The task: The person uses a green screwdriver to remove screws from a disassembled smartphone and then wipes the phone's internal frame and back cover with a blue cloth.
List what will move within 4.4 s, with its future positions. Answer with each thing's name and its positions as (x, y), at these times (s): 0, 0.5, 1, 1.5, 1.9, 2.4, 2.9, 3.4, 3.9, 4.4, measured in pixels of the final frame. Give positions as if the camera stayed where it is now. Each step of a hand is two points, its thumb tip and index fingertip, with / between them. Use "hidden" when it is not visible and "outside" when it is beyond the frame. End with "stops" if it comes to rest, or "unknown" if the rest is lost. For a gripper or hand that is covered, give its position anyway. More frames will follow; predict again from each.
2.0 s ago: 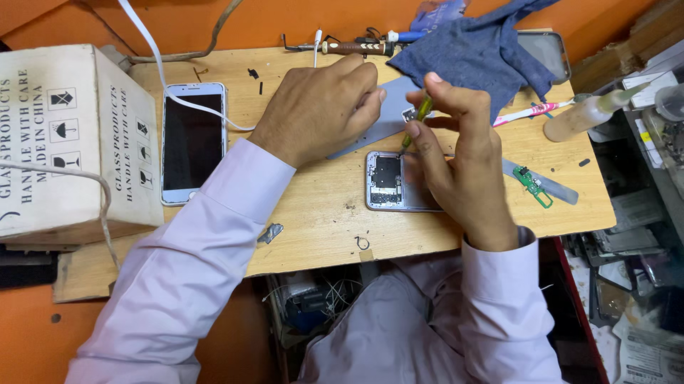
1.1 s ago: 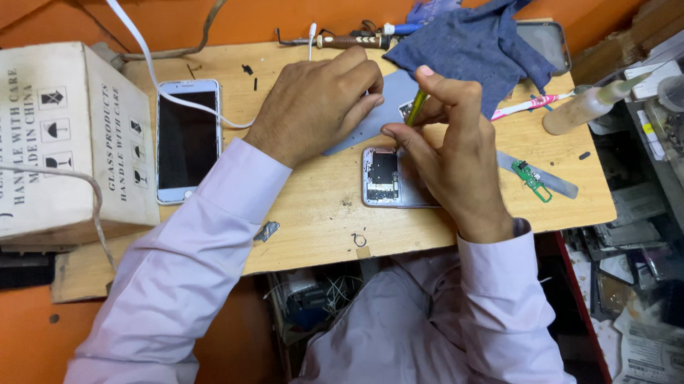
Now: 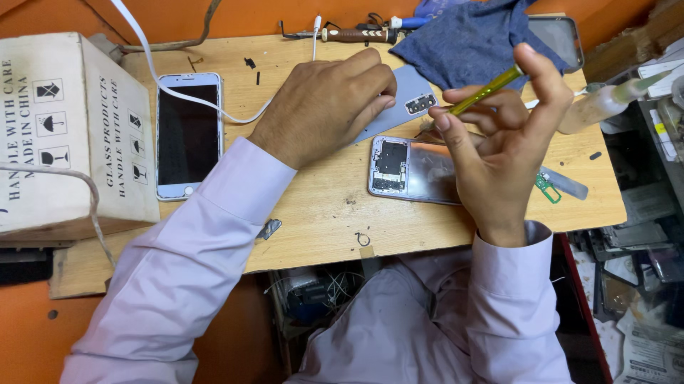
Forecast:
green screwdriver: (476, 97) (440, 99) (424, 99) (420, 99) (415, 102) (404, 109) (409, 106) (454, 86) (473, 83) (470, 87)
disassembled smartphone: (436, 173) (427, 176) (416, 174) (414, 175) (413, 176) (416, 179) (417, 178) (432, 166) stops
left hand: (392, 104)/(377, 97) (388, 125)/(374, 110) (384, 138)/(365, 125) (380, 139)/(365, 127) (382, 138)/(368, 125) (367, 109)/(354, 99) (370, 91)/(352, 83) (390, 121)/(378, 104) (405, 131)/(390, 116) (403, 132)/(390, 115)
right hand: (438, 113)/(519, 61) (417, 114)/(487, 47) (406, 122)/(454, 58) (401, 120)/(448, 57) (396, 120)/(438, 57) (390, 113)/(404, 65) (390, 107)/(408, 60) (420, 104)/(499, 39) (440, 104)/(533, 47) (438, 110)/(528, 56)

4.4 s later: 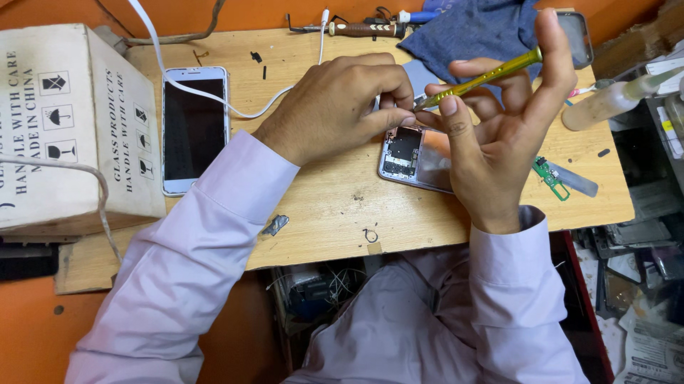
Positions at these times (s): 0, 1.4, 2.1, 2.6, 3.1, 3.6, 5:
green screwdriver: (480, 80) (416, 118) (419, 118) (421, 116) (403, 123) (407, 123) (409, 116)
disassembled smartphone: (438, 161) (420, 168) (419, 165) (418, 166) (417, 167) (415, 167) (420, 173)
left hand: (410, 126)/(396, 108) (372, 86)/(350, 74) (371, 87)/(350, 75) (369, 88)/(349, 74) (369, 91)/(347, 77) (369, 87)/(348, 76) (358, 101)/(348, 90)
right hand: (446, 104)/(542, 48) (405, 136)/(435, 71) (407, 136)/(442, 71) (409, 134)/(446, 71) (396, 133)/(408, 77) (395, 135)/(405, 73) (396, 128)/(414, 69)

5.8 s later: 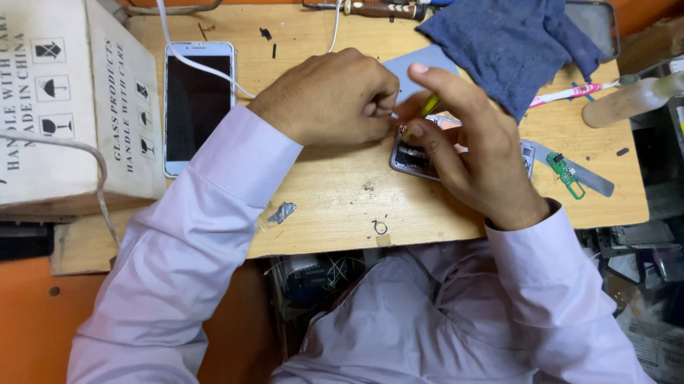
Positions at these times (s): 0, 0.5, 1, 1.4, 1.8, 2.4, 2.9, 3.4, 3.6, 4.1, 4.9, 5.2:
green screwdriver: (424, 110) (427, 108) (429, 116) (502, 87) (532, 72) (534, 73) (536, 74) (510, 136) (482, 138) (464, 144) (453, 151) (456, 152)
disassembled smartphone: (434, 158) (431, 161) (431, 164) (464, 154) (464, 154) (464, 154) (464, 154) (464, 154) (456, 149) stops
left hand: (385, 124)/(371, 117) (395, 133)/(373, 127) (392, 136)/(379, 127) (407, 125)/(392, 117) (437, 119)/(427, 102) (446, 119)/(433, 100) (447, 115)/(433, 97) (437, 103)/(406, 75) (427, 89)/(394, 64) (423, 86)/(387, 59) (402, 72)/(373, 61) (388, 71)/(365, 65)
right hand: (408, 122)/(416, 68) (398, 121)/(429, 69) (405, 134)/(454, 63) (467, 101)/(581, 37) (492, 102)/(620, 37) (492, 96)/(631, 32) (492, 93)/(627, 26) (469, 146)/(582, 90) (448, 158)/(531, 94) (448, 160)/(503, 105) (435, 153)/(457, 94) (441, 156)/(472, 116)

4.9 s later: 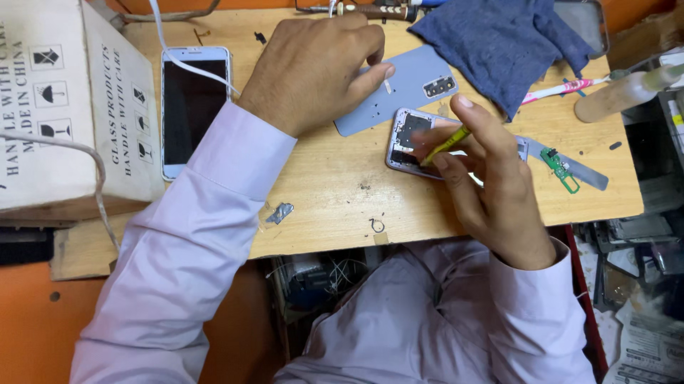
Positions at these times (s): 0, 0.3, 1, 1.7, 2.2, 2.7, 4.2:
green screwdriver: (446, 145) (449, 145) (442, 143) (464, 145) (503, 122) (621, 134) (583, 110)
disassembled smartphone: (447, 146) (447, 146) (447, 146) (447, 146) (447, 146) (447, 146) (467, 149)
left hand: (393, 68)/(364, 57) (379, 67)/(357, 61) (370, 63)/(356, 59) (371, 90)/(362, 82) (372, 85)/(360, 78) (408, 112)/(400, 82) (429, 179)/(439, 142)
right hand: (428, 147)/(447, 87) (435, 151)/(464, 109) (425, 151)/(449, 98) (441, 160)/(512, 93) (474, 128)/(595, 61) (574, 157)/outside (549, 125)/(653, 82)

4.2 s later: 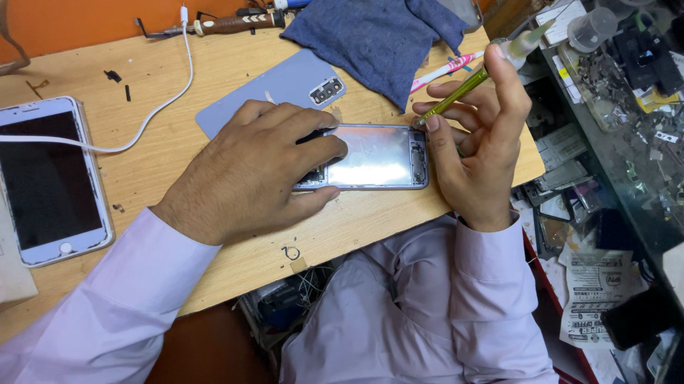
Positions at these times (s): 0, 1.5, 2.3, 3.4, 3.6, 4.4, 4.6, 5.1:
green screwdriver: (454, 97) (457, 134) (485, 98) (479, 95) (462, 98) (453, 94) (447, 96) (447, 93)
left hand: (333, 195)/(333, 156) (371, 179)/(352, 162) (359, 205)/(356, 161) (356, 202)/(357, 164) (357, 202)/(356, 164) (354, 197)/(355, 162) stops
right hand: (433, 115)/(500, 62) (422, 142)/(548, 106) (461, 116)/(553, 69) (453, 113)/(534, 60) (434, 114)/(495, 65) (429, 104)/(474, 49) (428, 108)/(475, 58) (426, 106)/(482, 53)

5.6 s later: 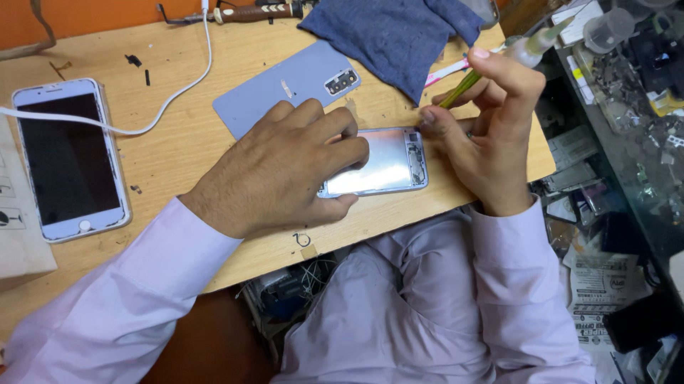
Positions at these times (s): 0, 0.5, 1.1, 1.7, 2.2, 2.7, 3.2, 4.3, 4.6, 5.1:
green screwdriver: (452, 97) (450, 92) (484, 101) (468, 125) (460, 146) (458, 147) (452, 152) (440, 161) (468, 158) (483, 150)
left hand: (347, 201)/(345, 165) (346, 201)/(348, 162) (352, 206)/(349, 163) (351, 205)/(348, 162) (351, 205)/(348, 162) (350, 205)/(350, 160) (350, 204)/(350, 160) (375, 219)/(395, 184) (371, 222)/(395, 186) (357, 172)/(355, 144)
right hand: (424, 105)/(479, 55) (422, 107)/(488, 49) (454, 119)/(540, 63) (441, 135)/(511, 89) (434, 158)/(500, 108) (431, 162)/(497, 115) (430, 169)/(486, 124) (417, 173)/(460, 128) (436, 168)/(511, 140) (458, 154)/(535, 127)

